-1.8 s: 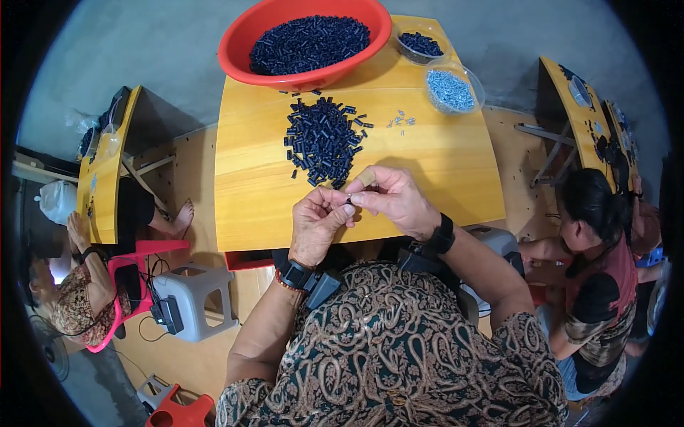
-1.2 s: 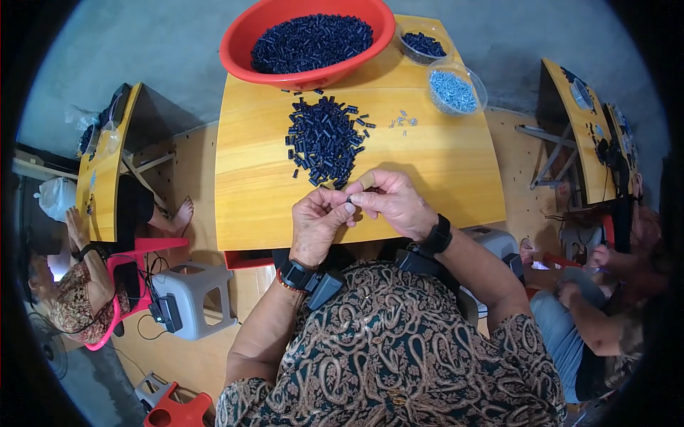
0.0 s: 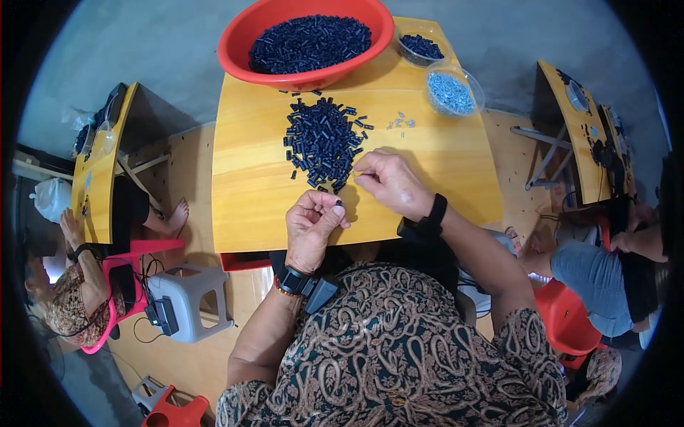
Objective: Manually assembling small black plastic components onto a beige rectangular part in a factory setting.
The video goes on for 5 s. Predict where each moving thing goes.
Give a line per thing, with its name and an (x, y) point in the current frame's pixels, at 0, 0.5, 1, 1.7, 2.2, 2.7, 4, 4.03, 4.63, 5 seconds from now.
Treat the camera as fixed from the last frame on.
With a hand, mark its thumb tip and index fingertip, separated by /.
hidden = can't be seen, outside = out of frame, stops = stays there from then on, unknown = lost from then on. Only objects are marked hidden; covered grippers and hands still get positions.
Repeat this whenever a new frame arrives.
right hand: (363, 175)/(363, 170) (361, 174)/(368, 172) (367, 170)/(370, 169) (348, 194)/(343, 191) (351, 198)/(345, 198) (351, 206)/(350, 205) (369, 186)/(360, 183) (367, 189)/(357, 185) (361, 197)/(355, 184) (360, 193)/(354, 188)

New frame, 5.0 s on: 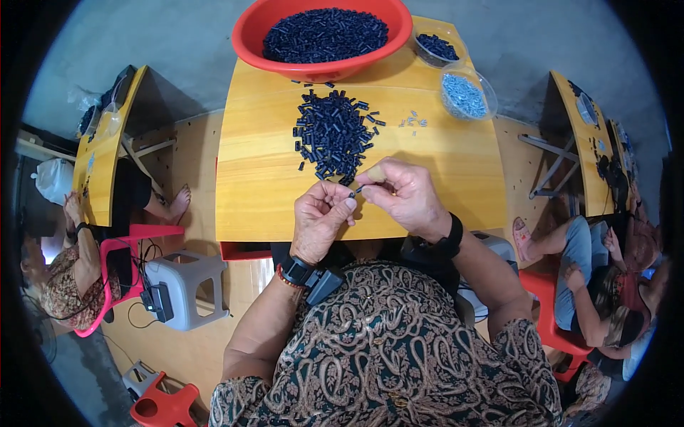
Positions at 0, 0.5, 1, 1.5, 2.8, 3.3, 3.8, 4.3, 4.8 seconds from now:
small black plastic tube: (352, 195) (353, 195) (354, 196) (352, 190) hidden (360, 197) (336, 194) (312, 191) hidden
left hand: (353, 199)/(348, 196) (354, 199)/(351, 194) (354, 199)/(350, 198) (349, 196)/(348, 194) (355, 199)/(359, 202) (348, 194)/(355, 197) (355, 200)/(357, 202) (309, 198)/(310, 197) (191, 234)/(195, 238)
right hand: (368, 188)/(363, 183) (367, 189)/(359, 185) (362, 199)/(367, 195) (361, 197)/(351, 181) (356, 213)/(364, 202) (358, 209)/(367, 200) (356, 213)/(365, 205) (401, 168)/(402, 164) (413, 129)/(417, 131)

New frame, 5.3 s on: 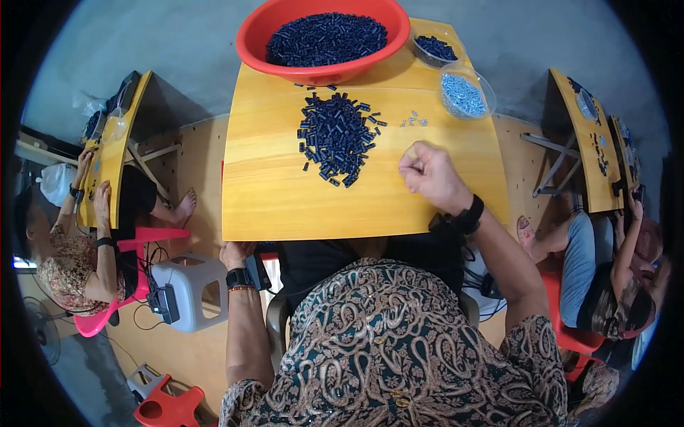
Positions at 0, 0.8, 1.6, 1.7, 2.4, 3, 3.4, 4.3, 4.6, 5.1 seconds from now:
small black plastic tube: hidden hidden (360, 193) (361, 192) (366, 193) (363, 193) (360, 187) (351, 188) (347, 188) (340, 188)
left hand: (235, 225)/(238, 228) (338, 192)/(341, 180) (361, 198)/(357, 192) (362, 198)/(358, 189) (365, 199)/(361, 190) (362, 196)/(358, 192) (356, 191)/(354, 187) (349, 190)/(347, 180) (338, 193)/(337, 187) (342, 192)/(339, 184)
right hand: (408, 172)/(409, 171) (407, 179)/(405, 178) (404, 180)/(401, 176) (402, 182)/(399, 177) (376, 190)/(371, 186) (372, 193)/(368, 190) (373, 187)/(368, 183) (388, 165)/(384, 161) (380, 163)/(370, 157) (392, 161)/(386, 158)

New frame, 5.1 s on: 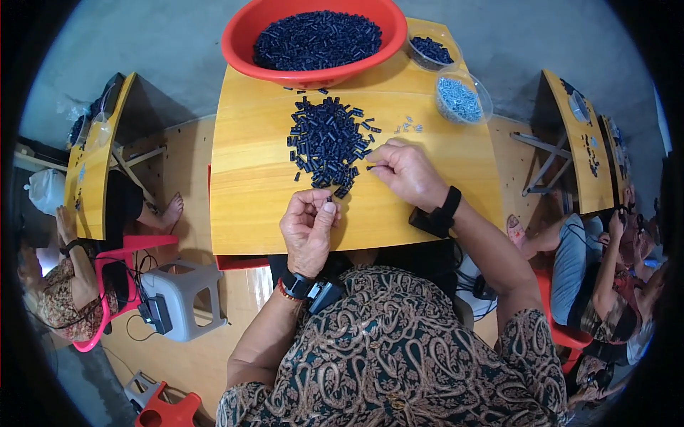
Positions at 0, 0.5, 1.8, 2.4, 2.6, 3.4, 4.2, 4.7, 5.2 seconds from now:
small black plastic tube: (329, 200) (335, 199) (339, 197) (338, 197) (339, 197) (342, 194) (343, 199) (344, 200) (348, 201)
small black plastic insert: (370, 168) (361, 182) (339, 191) (338, 191) hidden hidden hidden hidden hidden
left hand: (332, 203)/(328, 195) (336, 202)/(331, 193) (341, 202)/(338, 199) (339, 201)/(338, 201) (340, 202)/(337, 200) (333, 198)/(337, 196) (339, 202)/(342, 202) stops
right hand: (382, 169)/(376, 165) (369, 183)/(364, 183) (348, 191)/(342, 185) (345, 192)/(341, 189) (343, 195)/(341, 193) (342, 214)/(336, 192) (351, 194)/(351, 195) (355, 197)/(355, 197) (348, 214)/(355, 201)

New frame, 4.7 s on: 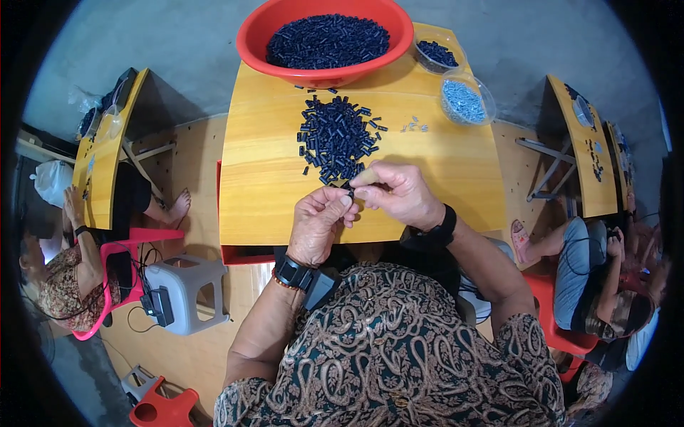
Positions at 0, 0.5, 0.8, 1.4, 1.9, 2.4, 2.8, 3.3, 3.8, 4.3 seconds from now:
small black plastic tube: (351, 194) (354, 196) (354, 195) (346, 194) (339, 194) (205, 237) hidden hidden hidden hidden
small black plastic tube: hidden hidden hidden hidden hidden (346, 189) (352, 190) (352, 208) (350, 210) (346, 199)
left hand: (345, 198)/(349, 197) (344, 198)/(349, 198) (348, 199)/(352, 199) (353, 200)/(356, 202) (336, 199)/(337, 200) (201, 235)/(205, 238) (220, 232)/(226, 231) (334, 214)/(333, 201) (349, 209)/(348, 206) (340, 197)/(341, 192)
right hand: (361, 192)/(361, 192) (354, 208)/(361, 196) (354, 209)/(363, 198) (356, 213)/(365, 204) (363, 211)/(365, 192) (365, 191)/(364, 189) (361, 192)/(363, 191) (363, 213)/(361, 207) (408, 147)/(406, 143) (409, 134)/(408, 132)

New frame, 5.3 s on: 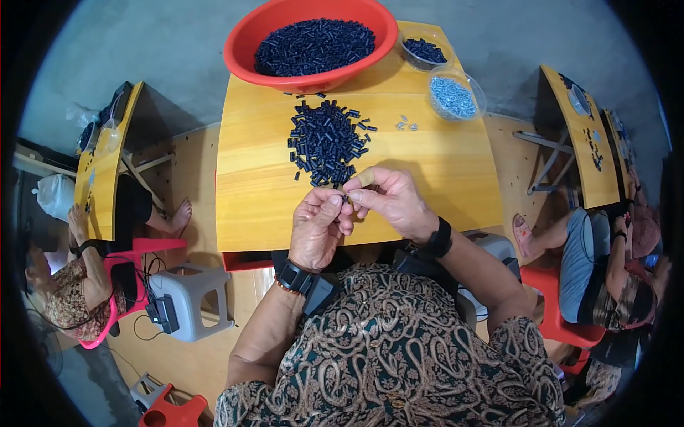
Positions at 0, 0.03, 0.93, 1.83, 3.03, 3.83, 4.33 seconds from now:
small black plastic tube: (344, 197) (344, 197) (348, 205) (351, 212) (310, 191) (314, 192) (337, 197)
left hand: (333, 197)/(339, 197) (333, 197)/(339, 197) (344, 207)/(345, 202) (349, 211)/(346, 209) (310, 194)/(310, 188) (314, 194)/(316, 187) (334, 200)/(336, 195)
right hand: (356, 193)/(349, 189) (355, 193)/(348, 189) (357, 200)/(349, 198) (360, 217)/(355, 215) (373, 170)/(365, 165) (363, 167)/(362, 164) (367, 175)/(361, 188)

